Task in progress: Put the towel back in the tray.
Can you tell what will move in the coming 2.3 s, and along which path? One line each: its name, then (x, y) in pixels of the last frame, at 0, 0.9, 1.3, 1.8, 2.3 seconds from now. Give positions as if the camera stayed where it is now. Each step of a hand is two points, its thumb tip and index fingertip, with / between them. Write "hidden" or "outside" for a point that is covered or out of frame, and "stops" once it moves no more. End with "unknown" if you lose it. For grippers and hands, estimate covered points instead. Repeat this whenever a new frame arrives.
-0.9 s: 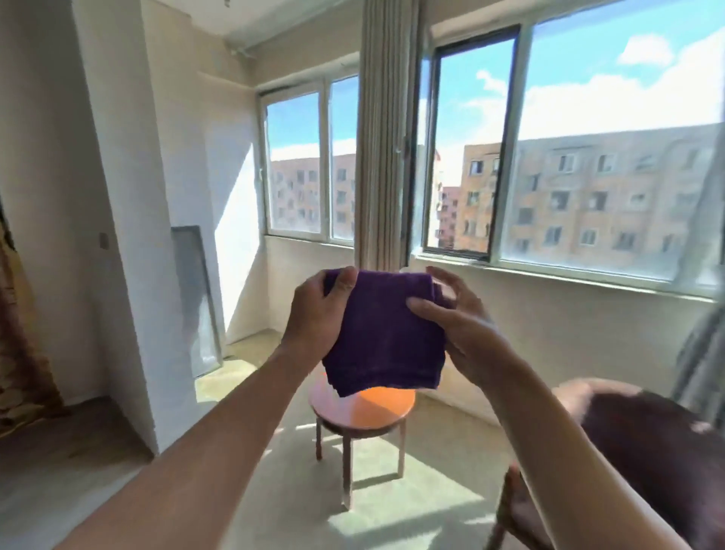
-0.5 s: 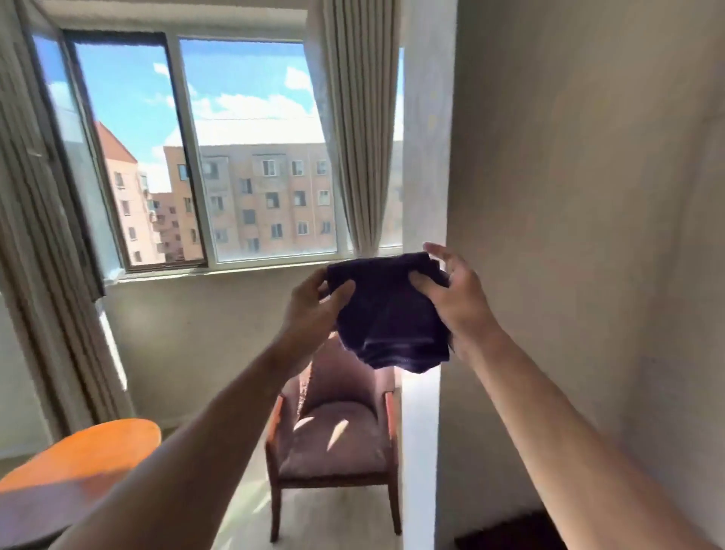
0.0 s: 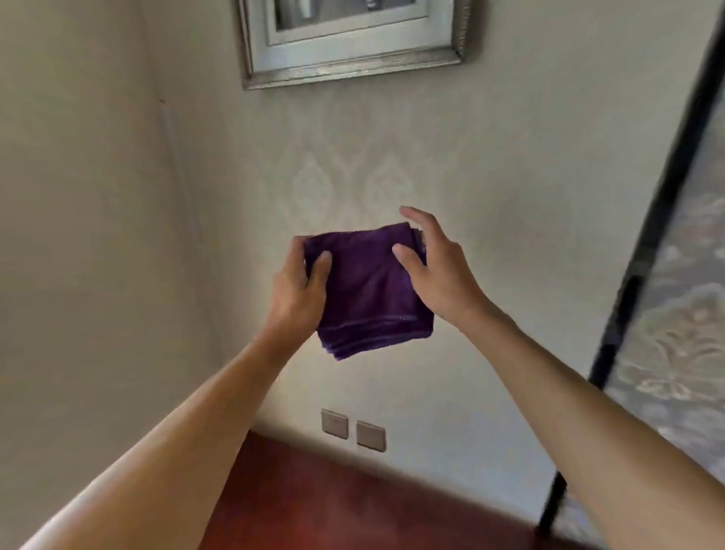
folded purple towel: (369, 290) outside outside outside outside
left hand: (325, 251)/(326, 254) outside outside outside outside
right hand: (396, 246)/(400, 211) outside unknown

